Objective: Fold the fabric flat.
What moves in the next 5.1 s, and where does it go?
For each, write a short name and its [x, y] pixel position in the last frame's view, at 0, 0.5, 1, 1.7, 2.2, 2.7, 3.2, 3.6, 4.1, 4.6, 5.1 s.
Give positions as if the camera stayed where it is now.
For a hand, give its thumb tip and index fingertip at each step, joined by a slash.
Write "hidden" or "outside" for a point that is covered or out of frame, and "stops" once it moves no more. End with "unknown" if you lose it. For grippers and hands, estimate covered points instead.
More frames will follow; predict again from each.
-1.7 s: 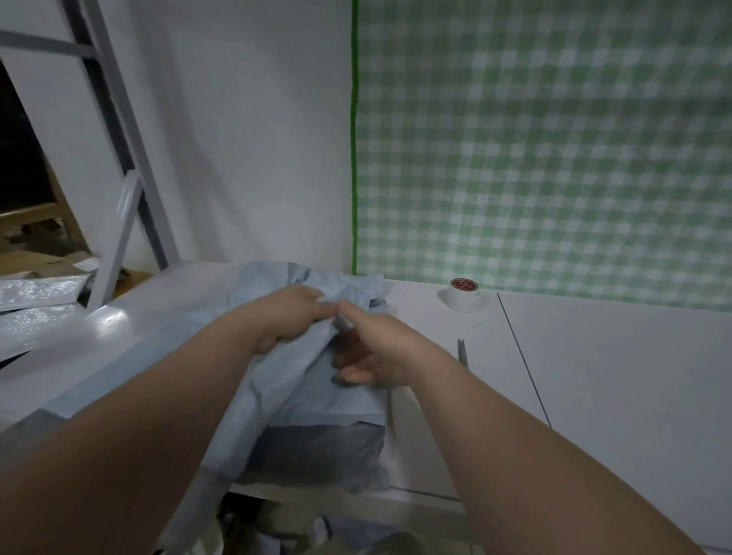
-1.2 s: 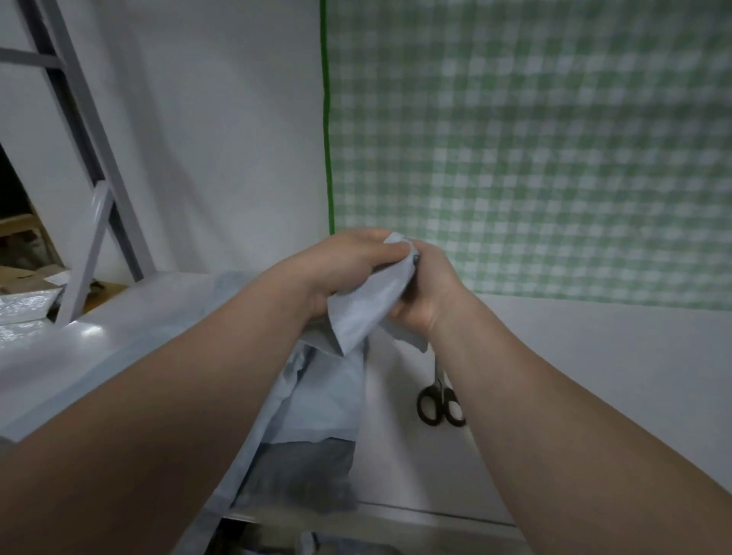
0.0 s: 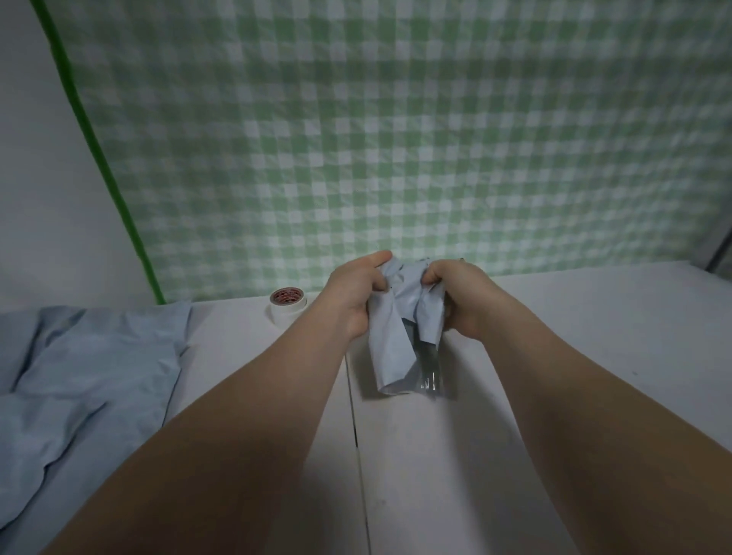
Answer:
light blue fabric piece with grey flap: [407, 320] [420, 346] [438, 377] [445, 366] [437, 411] [439, 419] [426, 423] [422, 428] [406, 396] [417, 391] [422, 410]
left hand: [377, 297]/[386, 259] [393, 320]/[400, 309] [359, 387]/[388, 342] [356, 355]/[374, 345] [353, 455]/[362, 449] [390, 345]/[400, 358] [421, 370]/[431, 328] [430, 374]/[427, 361] [401, 368]/[403, 335] [409, 483]/[427, 420] [380, 486]/[354, 495]
right hand: [424, 284]/[419, 276] [424, 320]/[418, 317] [471, 368]/[481, 311] [528, 376]/[512, 330] [525, 454]/[518, 442] [486, 348]/[492, 363] [427, 360]/[441, 323] [442, 366]/[435, 355] [408, 359]/[414, 326] [440, 424]/[437, 407] [431, 554]/[424, 445]

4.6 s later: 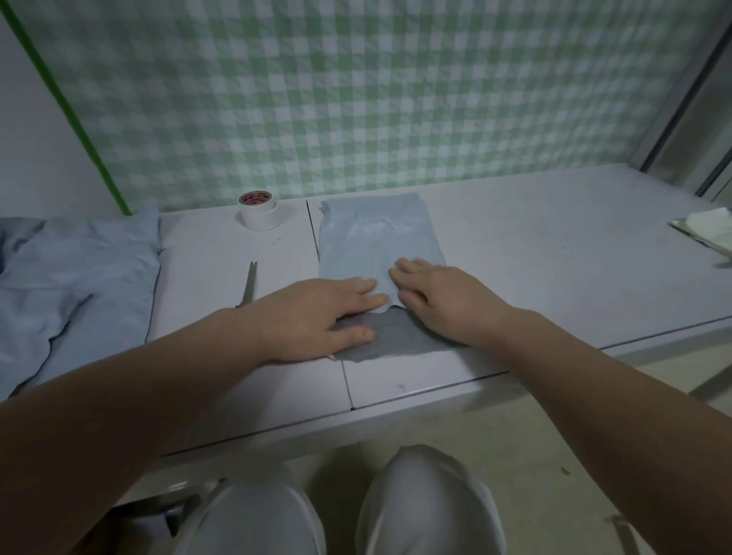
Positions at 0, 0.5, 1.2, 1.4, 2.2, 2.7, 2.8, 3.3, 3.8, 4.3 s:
light blue fabric piece with grey flap: [381, 266] [383, 268] [389, 245] [385, 250] [386, 271] stops
left hand: [375, 330]/[389, 288] [350, 326]/[330, 337] [324, 235]/[327, 259] [313, 237]/[307, 266] [318, 273]/[321, 262] [326, 289]/[332, 266] [327, 296]/[334, 268] [313, 313]/[313, 324] [383, 324]/[385, 285] [382, 321]/[387, 284]
right hand: [400, 290]/[398, 282] [391, 367]/[387, 303] [440, 244]/[431, 241] [438, 241]/[446, 269] [453, 272]/[459, 292] [460, 280]/[457, 295] [458, 281]/[457, 292] [457, 284]/[455, 291] [460, 284]/[459, 292] [463, 283]/[462, 292]

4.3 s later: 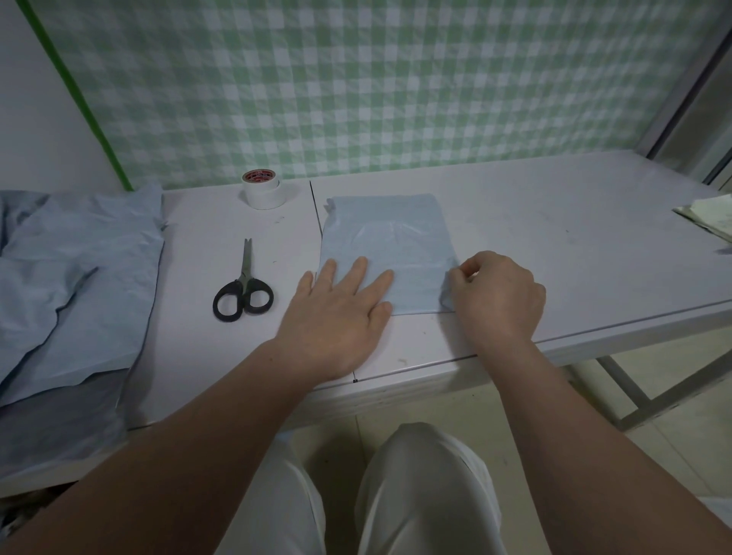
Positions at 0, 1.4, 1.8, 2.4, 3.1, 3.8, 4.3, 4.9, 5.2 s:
left hand: [385, 297]/[390, 262] [379, 294]/[389, 261] [382, 296]/[391, 260] [339, 272]/[333, 270] [342, 274]/[346, 264] [323, 266]/[331, 260] [352, 293]/[368, 275] [355, 298]/[360, 260] [357, 298]/[368, 262]
right hand: [466, 262]/[465, 272] [473, 266]/[470, 278] [424, 257]/[421, 239] [364, 290]/[374, 268] [363, 288]/[372, 259] [364, 288]/[373, 252] [364, 287]/[373, 252] [395, 290]/[397, 260] [445, 289]/[448, 255]

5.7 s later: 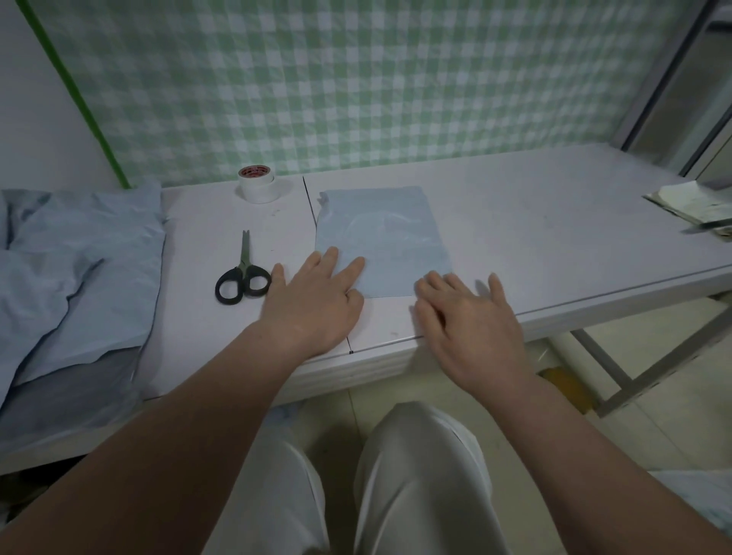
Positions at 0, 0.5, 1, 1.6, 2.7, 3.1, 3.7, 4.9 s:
light blue fabric piece with grey flap: [380, 239] [385, 242] [378, 250] [375, 253] [373, 228] [374, 221] [374, 220] [370, 234]
left hand: [350, 282]/[360, 250] [406, 307]/[421, 279] [330, 300]/[347, 297] [306, 305]/[307, 317] [320, 260]/[327, 253] [320, 253]/[320, 255] [309, 239]/[317, 241] [333, 274]/[322, 244]
right hand: [426, 300]/[425, 308] [433, 304]/[429, 300] [440, 302]/[439, 306] [457, 297]/[454, 308] [340, 266]/[332, 244] [339, 265]/[326, 251] [339, 262]/[322, 256] [389, 262]/[400, 252]

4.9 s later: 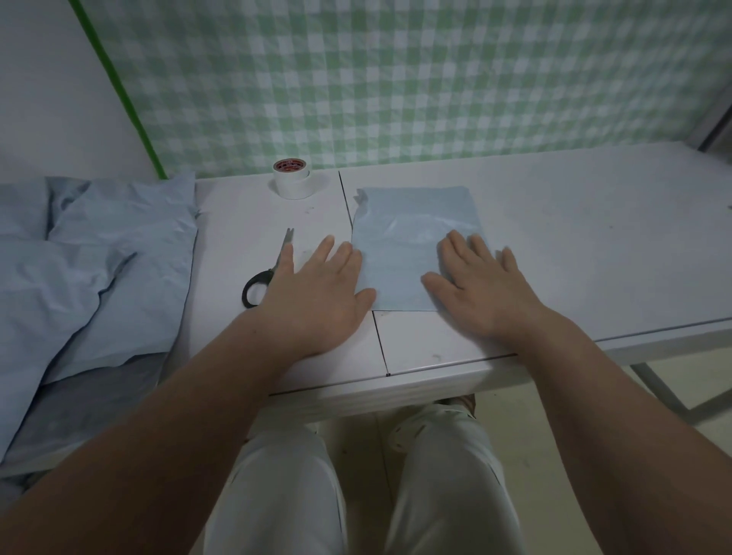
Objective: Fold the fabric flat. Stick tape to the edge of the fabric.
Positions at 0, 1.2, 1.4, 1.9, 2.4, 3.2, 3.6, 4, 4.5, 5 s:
light blue fabric piece with grey flap: [417, 245] [432, 237] [395, 265] stops
narrow white tape roll: [291, 169] [389, 174] [412, 175] [398, 224] [398, 229] [399, 222] [405, 221] [397, 215] [409, 221] [394, 247]
left hand: [369, 282]/[357, 247] [305, 159]/[320, 156] [403, 184]/[412, 173] [391, 213]/[397, 214] [387, 213]/[403, 219] [389, 219]/[396, 195] [385, 218]/[383, 213] [397, 233]/[391, 198] [410, 239]/[407, 197] [395, 218]/[401, 220]
right hand: [431, 273]/[441, 259] [430, 263]/[445, 223] [452, 218]/[454, 197] [417, 210]/[407, 217] [419, 213]/[405, 222] [404, 218]/[384, 206] [393, 241]/[387, 211] [400, 228]/[402, 199] [403, 228]/[394, 228] [387, 240]/[393, 247]

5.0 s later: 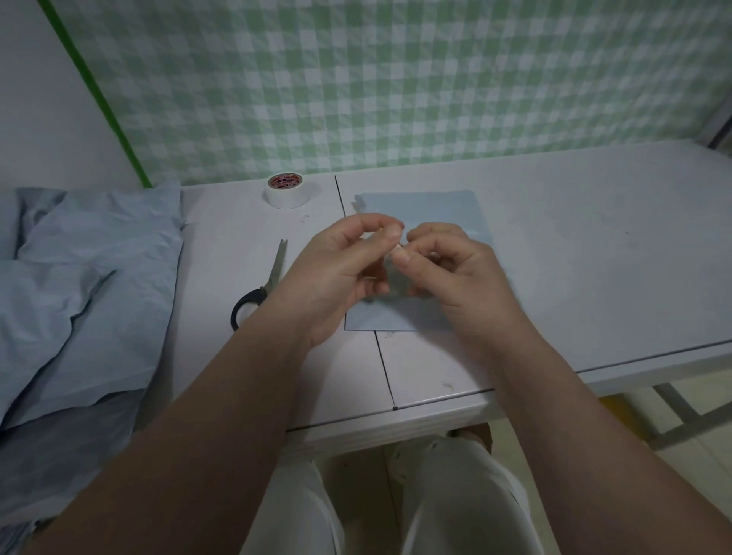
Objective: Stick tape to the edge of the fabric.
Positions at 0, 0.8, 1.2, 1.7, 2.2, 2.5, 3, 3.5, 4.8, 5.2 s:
narrow white tape roll: [399, 263] [398, 247] [411, 243] [406, 250] [406, 256] [404, 260] [404, 261] [398, 246] [395, 244] [411, 246]
left hand: [399, 231]/[406, 233] [388, 211]/[403, 254] [388, 231]/[402, 250] [422, 261]/[415, 243] [395, 238]/[400, 256] [411, 245]/[397, 259] [397, 240]/[392, 257] [379, 227]/[394, 214] [374, 257]/[369, 230] [375, 250]/[364, 227]
right hand: [390, 256]/[397, 264] [419, 240]/[395, 246] [418, 233]/[422, 203] [424, 230]/[415, 233] [418, 239]/[424, 276] [424, 263]/[414, 285] [424, 280]/[416, 289] [395, 258]/[385, 235] [392, 271]/[389, 267] [397, 257]/[406, 276]

